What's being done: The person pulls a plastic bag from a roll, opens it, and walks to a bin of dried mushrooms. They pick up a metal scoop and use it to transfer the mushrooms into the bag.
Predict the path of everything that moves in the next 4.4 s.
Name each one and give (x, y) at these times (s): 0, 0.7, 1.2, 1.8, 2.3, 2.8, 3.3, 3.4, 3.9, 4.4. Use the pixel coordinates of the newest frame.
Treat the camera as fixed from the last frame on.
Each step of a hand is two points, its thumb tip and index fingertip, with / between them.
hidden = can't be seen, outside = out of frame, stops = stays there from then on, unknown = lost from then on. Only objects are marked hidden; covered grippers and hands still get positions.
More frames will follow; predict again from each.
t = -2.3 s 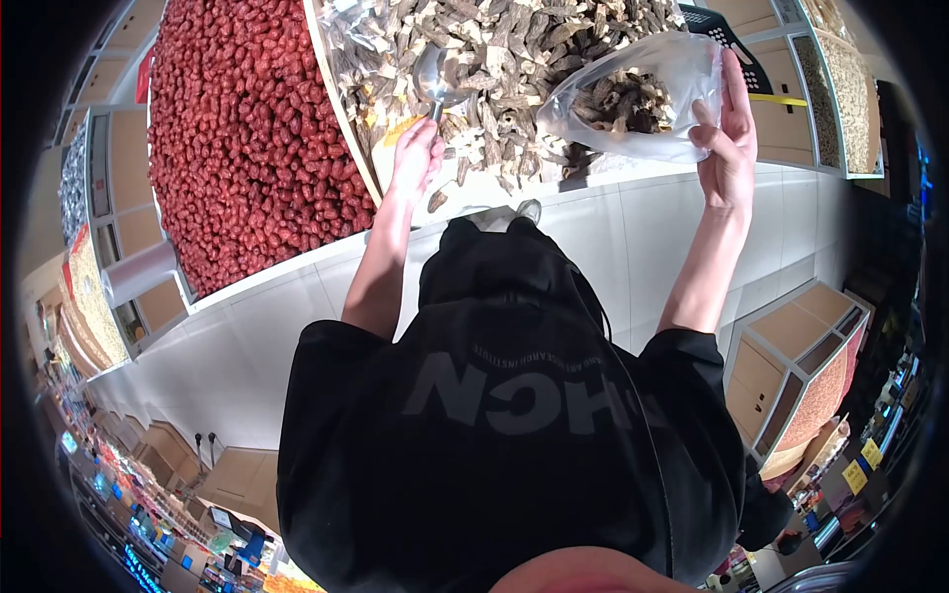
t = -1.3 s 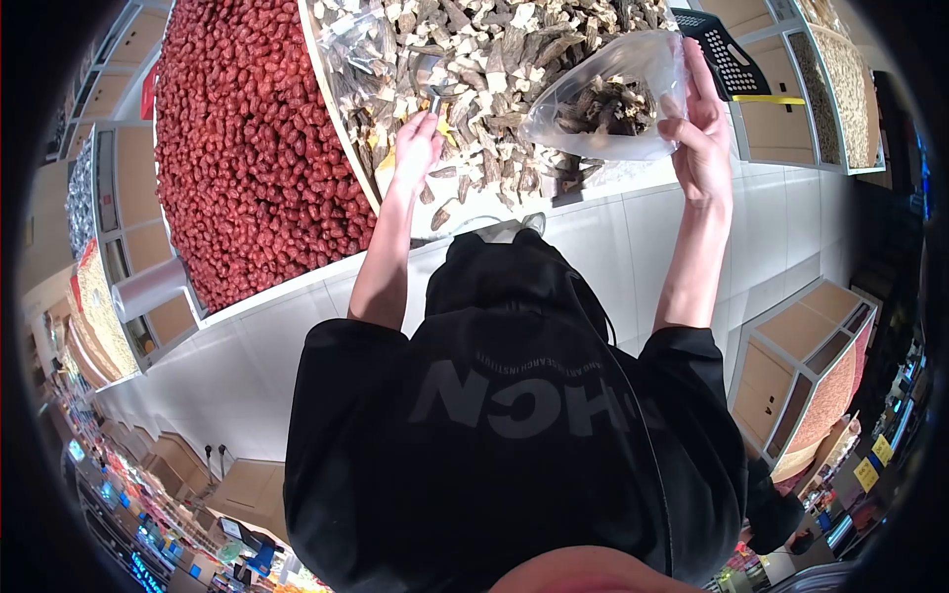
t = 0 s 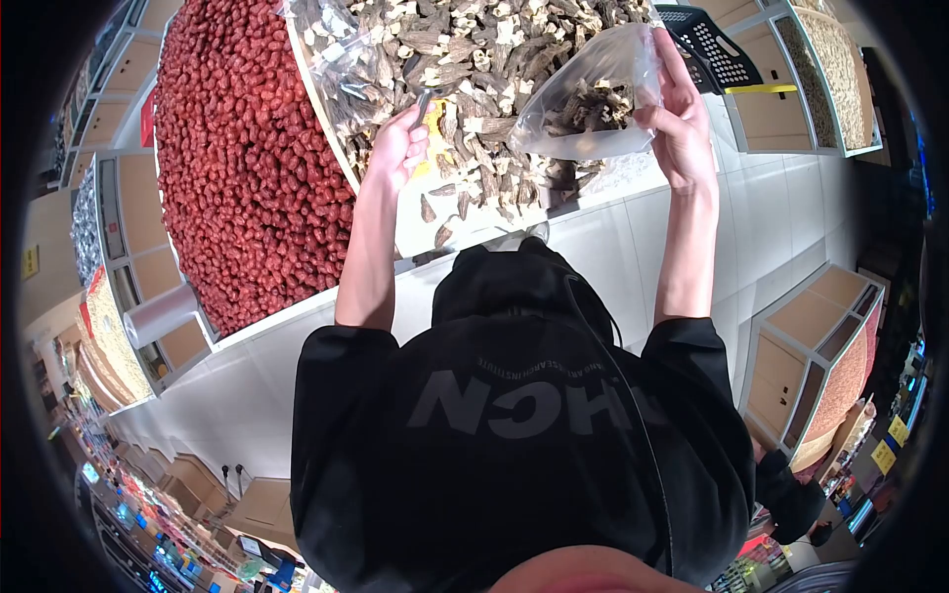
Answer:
metal scoop: (427, 77) (420, 78) (426, 78) (507, 116) (579, 83) (518, 39) (396, 123) (393, 135) (411, 170) (416, 152)
clear plastic bag: (593, 101) (593, 102) (589, 102) (596, 85) (601, 83) (621, 79) (664, 50) (639, 55) (667, 67) (688, 80)
scoopful of dried mushrooms: hidden (433, 61) (438, 62) (525, 103) hidden hidden hidden hidden hidden hidden
left hand: (412, 109)/(433, 108) (401, 118)/(422, 117) (382, 138)/(408, 135) (425, 153)/(448, 156) (539, 111)/(534, 94) (441, 99)/(456, 84) (354, 173)/(366, 174) (352, 188)/(363, 187) (377, 215)/(386, 215) (384, 202)/(393, 198)
right hand: (639, 113)/(656, 34) (636, 117)/(652, 35) (630, 116)/(646, 32) (617, 114)/(633, 29) (638, 115)/(653, 33) (675, 104)/(690, 30) (748, 87)/(765, 19) (732, 84)/(750, 13) (758, 106)/(768, 28) (772, 126)/(794, 50)

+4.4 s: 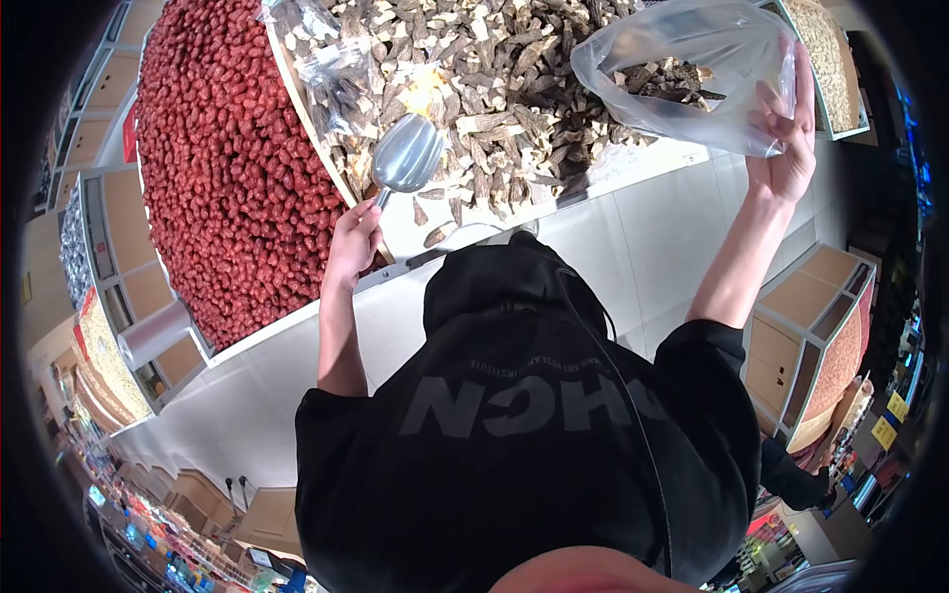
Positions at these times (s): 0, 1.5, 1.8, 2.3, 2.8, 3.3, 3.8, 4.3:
metal scoop: (406, 156) (413, 292) (415, 281) (418, 247) (410, 207) (403, 221) (367, 190) (362, 153)
clear plastic bag: (687, 77) (665, 120) (671, 125) (674, 124) (674, 110) (682, 99) (689, 118) (697, 131)
left hand: (376, 208)/(384, 203) (381, 341)/(392, 336) (382, 329)/(397, 326) (387, 300)/(403, 296) (382, 262)/(393, 258) (368, 278)/(384, 269) (342, 258)/(356, 243) (334, 224)/(346, 207)
right hand: (772, 124)/(793, 48) (752, 153)/(769, 72) (755, 163)/(775, 84) (756, 167)/(776, 85) (763, 155)/(777, 78) (764, 149)/(782, 74) (767, 171)/(791, 97) (774, 195)/(797, 118)

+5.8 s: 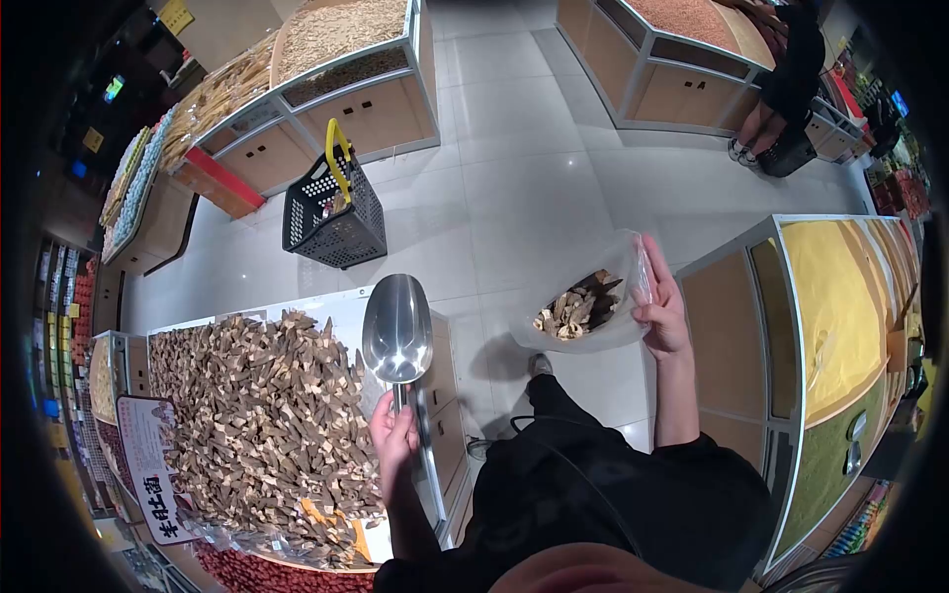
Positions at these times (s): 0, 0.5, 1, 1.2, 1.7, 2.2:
metal scoop: (397, 334) (439, 207) (422, 96) (448, 46) (464, 8) outside
clear plastic bag: (589, 301) (628, 149) (554, 54) (549, 30) outside outside
left hand: (407, 404)/(404, 388) (446, 253)/(445, 251) (426, 116)/(425, 119) (450, 59)/(451, 65) (465, 15)/(464, 20) outside
right hand: (639, 315)/(645, 237) (657, 157)/(655, 117) (590, 49)/(594, 33) (577, 21)/(583, 9) outside outside

